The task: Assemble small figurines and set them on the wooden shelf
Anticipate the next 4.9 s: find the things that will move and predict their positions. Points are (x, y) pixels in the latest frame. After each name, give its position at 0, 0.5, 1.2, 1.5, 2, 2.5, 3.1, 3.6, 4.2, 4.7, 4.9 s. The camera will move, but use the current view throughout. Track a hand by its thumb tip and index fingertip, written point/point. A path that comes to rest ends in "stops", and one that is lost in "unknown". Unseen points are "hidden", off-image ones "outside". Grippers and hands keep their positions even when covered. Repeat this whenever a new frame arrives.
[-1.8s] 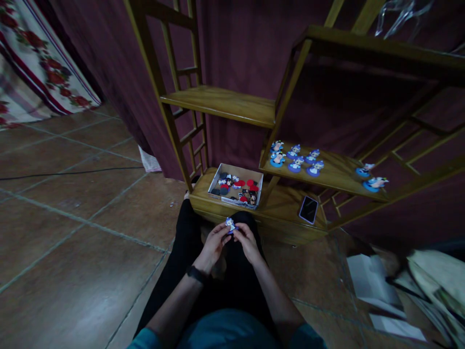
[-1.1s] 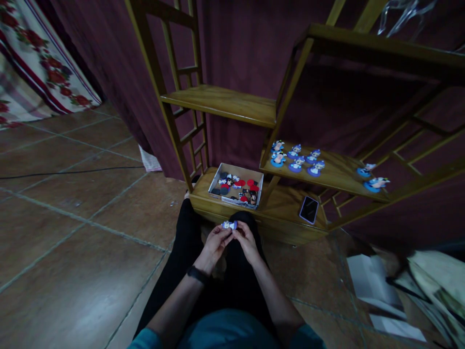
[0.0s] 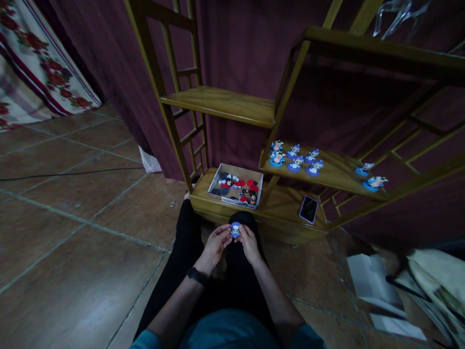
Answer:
purple and white duck figurine: (235, 231) (236, 232) (236, 230) (236, 227) (235, 223) (229, 216) (228, 199) (228, 194) (229, 194) stops
left hand: (231, 230)/(230, 227) (233, 232)/(232, 230) (232, 232)/(232, 231) (234, 231)/(232, 230) (233, 227)/(229, 226) (225, 218)/(222, 218) (227, 204)/(226, 198) (228, 196)/(226, 195) (229, 196)/(226, 196) stops
right hand: (241, 227)/(235, 228) (242, 227)/(235, 230) (242, 229)/(237, 224) (241, 232)/(239, 222) (236, 229)/(237, 219) (230, 222)/(228, 215) (229, 204)/(228, 198) (230, 198)/(230, 194) (232, 199)/(232, 195) stops

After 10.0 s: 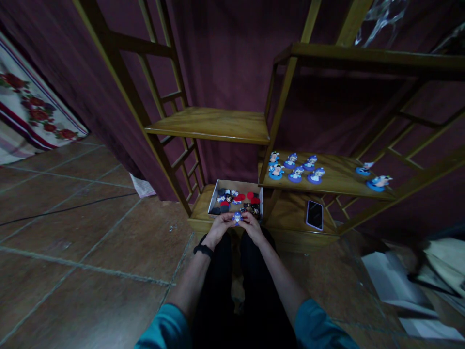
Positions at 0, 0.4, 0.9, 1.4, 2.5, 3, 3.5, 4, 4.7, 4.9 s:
left hand: (238, 222)/(238, 217) (238, 221)/(237, 217) (237, 220)/(237, 217) (235, 217)/(235, 216) (235, 214)/(236, 217) (235, 213)/(236, 216) (235, 213)/(236, 217) (235, 216)/(235, 215) stops

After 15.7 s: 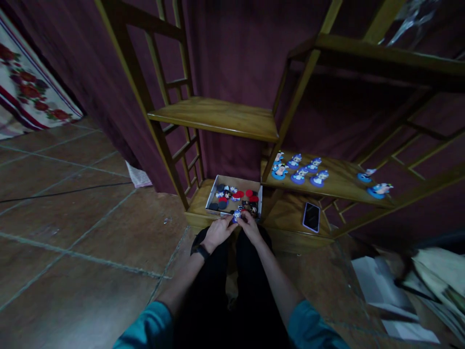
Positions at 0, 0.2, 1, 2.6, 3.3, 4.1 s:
purple and white duck figurine: (237, 215) (238, 217) (350, 176) (351, 168) stops
left hand: (237, 225)/(237, 218) (238, 226)/(236, 214) (232, 225)/(233, 221) (233, 223)/(234, 220) (232, 221)/(227, 225) (225, 189)/(226, 191)
right hand: (238, 219)/(238, 215) (240, 219)/(240, 215) (350, 179)/(351, 177) (352, 167)/(352, 164) (350, 189)/(342, 181) (240, 196)/(236, 192)

